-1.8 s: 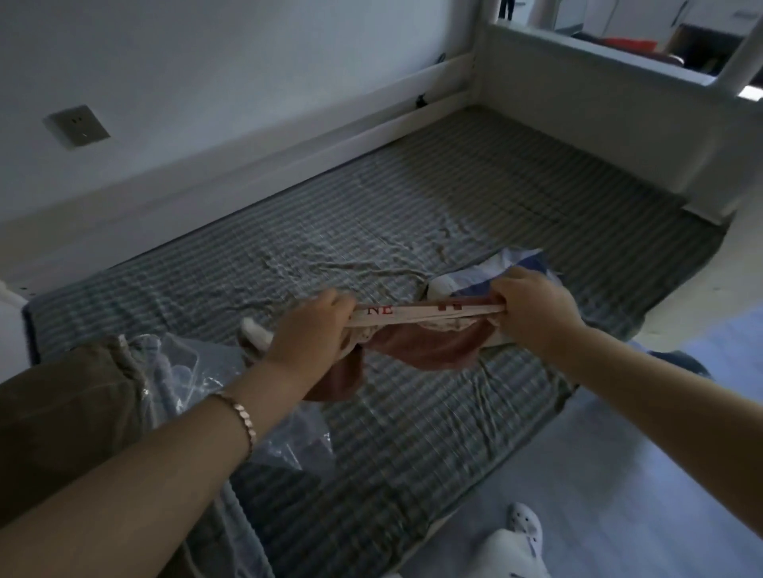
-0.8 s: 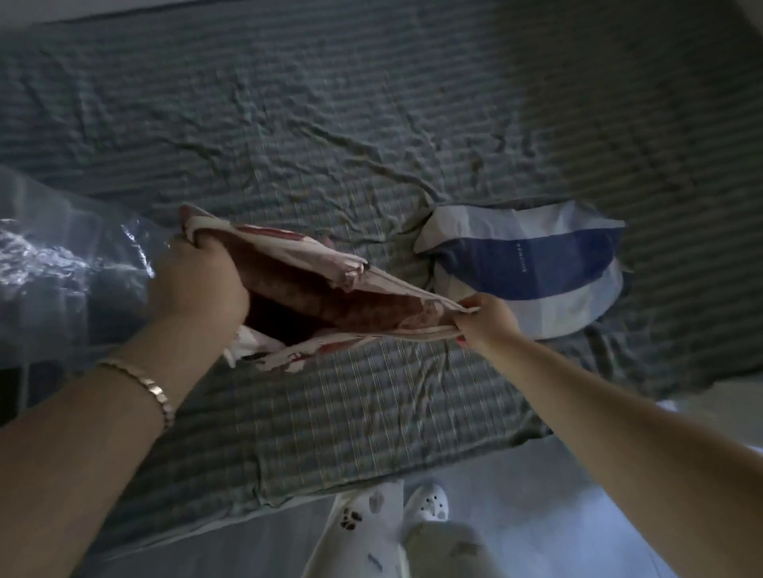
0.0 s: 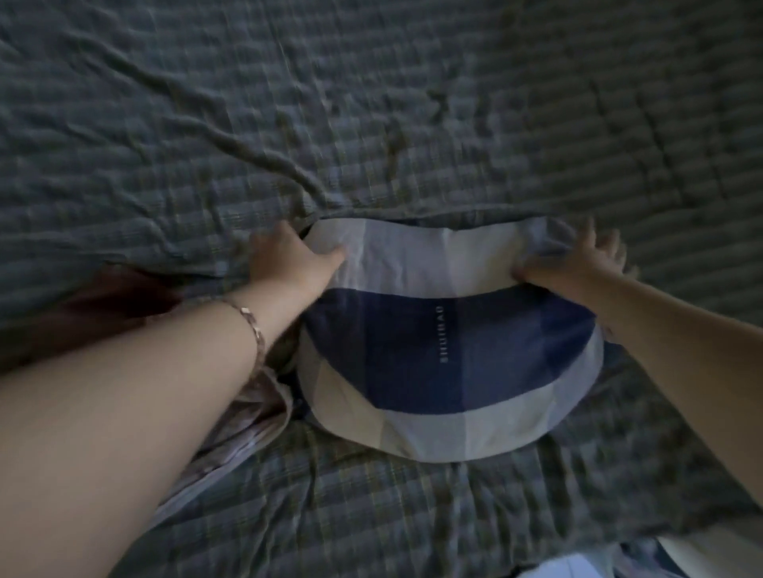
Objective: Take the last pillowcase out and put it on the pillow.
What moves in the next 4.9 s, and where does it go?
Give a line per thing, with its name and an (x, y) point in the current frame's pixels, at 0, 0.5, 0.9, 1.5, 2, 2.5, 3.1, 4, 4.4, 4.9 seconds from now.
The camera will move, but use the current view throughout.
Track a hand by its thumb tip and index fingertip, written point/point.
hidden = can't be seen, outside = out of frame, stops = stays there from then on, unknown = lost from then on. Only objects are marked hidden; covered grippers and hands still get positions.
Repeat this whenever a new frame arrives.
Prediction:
red and white floral pillowcase: (155, 346) (155, 346) (155, 346) (155, 346) (155, 346) (84, 465) (100, 394) hidden hidden hidden
blue and white checked pillow: (451, 336) (652, 320) (605, 486) (637, 575) outside outside outside hidden hidden hidden
left hand: (344, 246)/(287, 230) (468, 372)/(447, 369) outside/(522, 557) (540, 470)/(526, 405) outside/(522, 564) (279, 474)/(287, 451) (214, 406)/(207, 384) unknown
right hand: (513, 265)/(586, 220) (526, 348)/(533, 367) (514, 491)/(526, 526) outside/(518, 544) (525, 443)/(488, 470) (509, 545)/(531, 507) outside outside (257, 516)/(234, 554) (221, 564)/outside

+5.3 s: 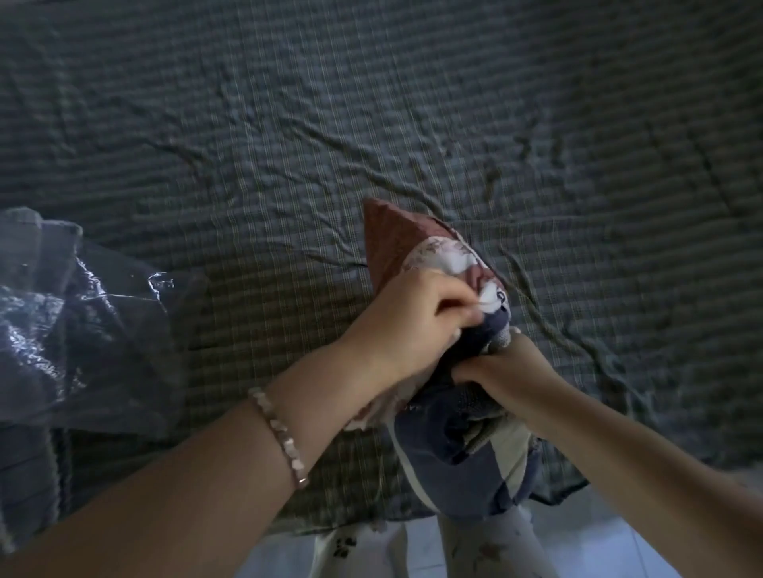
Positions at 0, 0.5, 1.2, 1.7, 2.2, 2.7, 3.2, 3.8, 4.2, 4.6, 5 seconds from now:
red and white floral pillowcase: (420, 262) (458, 266) (474, 279) (478, 280) (417, 280) (440, 282) (361, 283) (339, 289) (344, 285) (420, 310) (396, 285)
blue and white checked pillow: (465, 423) (468, 419) (473, 394) (477, 377) (484, 361) (460, 341) (458, 324) (432, 341) (407, 346) (377, 326) (401, 346)
left hand: (486, 304)/(488, 292) (377, 347)/(379, 339) (285, 365)/(299, 352) (319, 418)/(316, 397) (337, 350)/(338, 365) (354, 331)/(363, 355) (338, 301)/(352, 312) (297, 342)/(312, 348) (276, 325)/(284, 340) (317, 298)/(325, 315) (287, 317)/(285, 325)
right hand: (452, 372)/(453, 361) (485, 342)/(487, 331) unknown

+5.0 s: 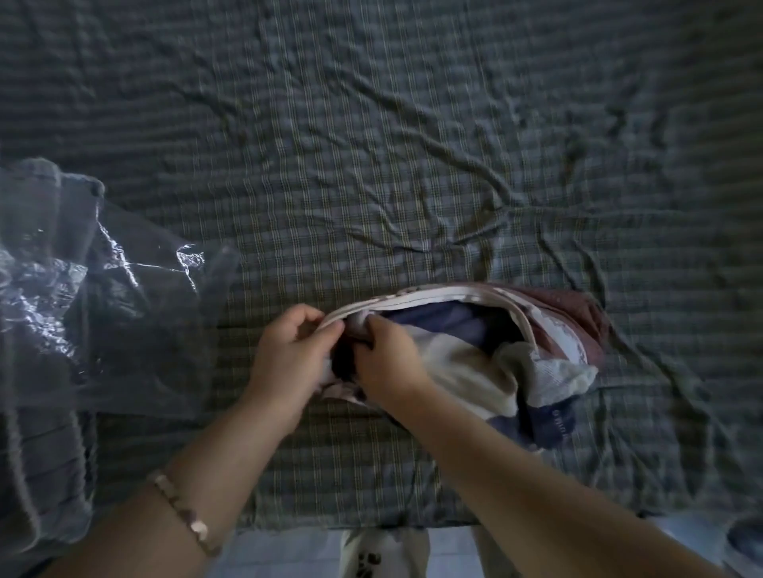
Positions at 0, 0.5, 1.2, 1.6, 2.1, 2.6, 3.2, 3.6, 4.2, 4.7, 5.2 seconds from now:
red and white floral pillowcase: (483, 300) (500, 305) (474, 344) (494, 448) (482, 427) (535, 434) (500, 411) (477, 393) (455, 398) (483, 399) (498, 394)
blue and white checked pillow: (465, 364) (462, 376) (478, 426) (502, 395) (500, 396) (547, 397) (513, 368) (501, 354) (467, 365) (503, 360) (490, 350)
left hand: (334, 319)/(333, 330) (380, 289)/(380, 302) (333, 392)/(323, 386) (302, 326)/(296, 342) (673, 469)/(641, 416) (725, 400)/(738, 423) (436, 417)/(428, 377) (356, 335)/(328, 328) (341, 365)/(338, 368) (378, 361)/(388, 341) (398, 338)/(409, 305)
right hand: (356, 344)/(350, 337) (514, 355)/(544, 356) (632, 409)/(601, 417) (689, 391)/(675, 402) (691, 417)/(698, 431) (736, 394)/(751, 417) (618, 369)/(599, 343) (406, 340)/(423, 331) (344, 368)/(340, 375) (376, 346)/(375, 359) (580, 378)/(593, 391)

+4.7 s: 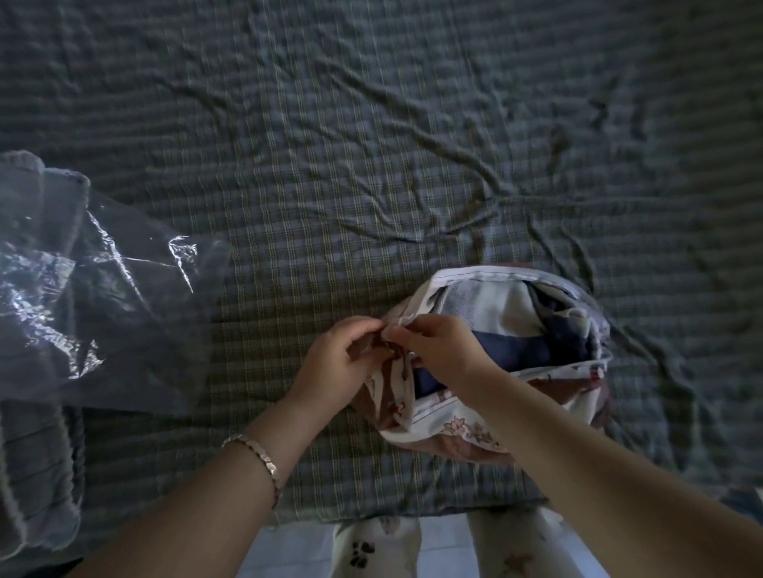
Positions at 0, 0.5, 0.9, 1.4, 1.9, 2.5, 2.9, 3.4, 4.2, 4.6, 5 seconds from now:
red and white floral pillowcase: (489, 375) (501, 374) (533, 352) (545, 351) (538, 347) (532, 348) (522, 355) (524, 372) (528, 392) (490, 385) (482, 370)
blue and white checked pillow: (507, 336) (492, 331) (526, 332) (536, 327) (530, 321) (518, 320) (513, 320) (465, 325) hidden hidden hidden
left hand: (383, 343)/(392, 323) (403, 320)/(412, 287) (715, 395)/(700, 389) (645, 388)/(673, 384) (640, 350)/(647, 349) (661, 354)/(655, 338) (650, 383)/(633, 357) (562, 369)/(562, 366) (386, 334)/(386, 321) (313, 327)/(309, 320) (244, 330)/(272, 310)
right hand: (381, 326)/(381, 340) (578, 357)/(591, 370) (679, 352)/(681, 353) (650, 350)/(642, 355) (664, 359)/(652, 353) (635, 343)/(629, 349) (656, 366)/(663, 372) (688, 411)/(686, 405) (571, 413)/(586, 404) (553, 371)/(544, 338) (497, 385)/(512, 329)

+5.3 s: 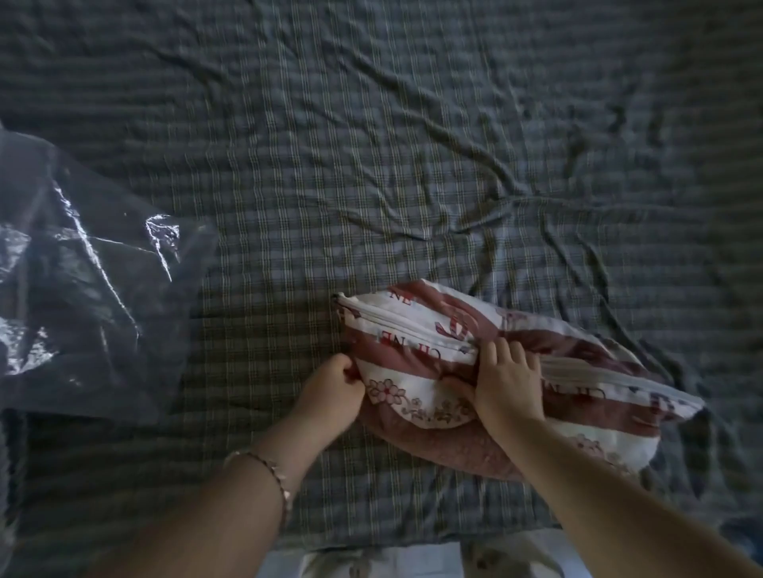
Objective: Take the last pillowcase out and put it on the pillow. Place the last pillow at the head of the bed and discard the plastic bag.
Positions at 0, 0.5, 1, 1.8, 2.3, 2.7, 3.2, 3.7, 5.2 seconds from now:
red and white floral pillowcase: (501, 381) (464, 556) hidden hidden outside outside outside outside hidden
clear plastic bag: (95, 292) (95, 292) (95, 292) (95, 292) (95, 292) (95, 292) (95, 292) (95, 292) outside
left hand: (357, 374)/(366, 371) (296, 439)/(315, 495) unknown
right hand: (442, 379)/(482, 360) (450, 489)/(493, 546) unknown

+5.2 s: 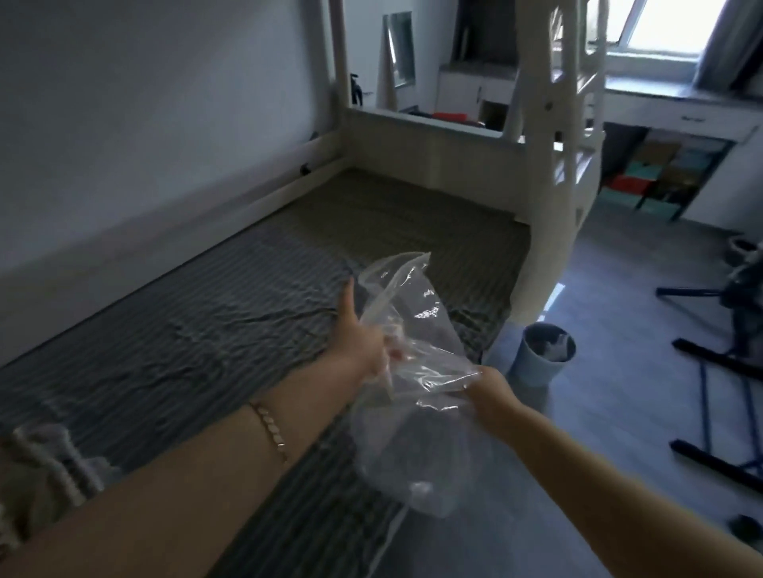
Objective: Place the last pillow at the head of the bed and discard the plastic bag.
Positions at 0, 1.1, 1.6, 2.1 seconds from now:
clear plastic bag: (417, 387) (596, 309) (552, 336) (525, 369)
left hand: (389, 334)/(351, 276) (618, 256)/(621, 257) (580, 301)/(569, 301) (545, 340)/(539, 337)
right hand: (452, 385)/(445, 388) (613, 271)/(632, 267) (589, 313)/(585, 309) (553, 346)/(549, 345)

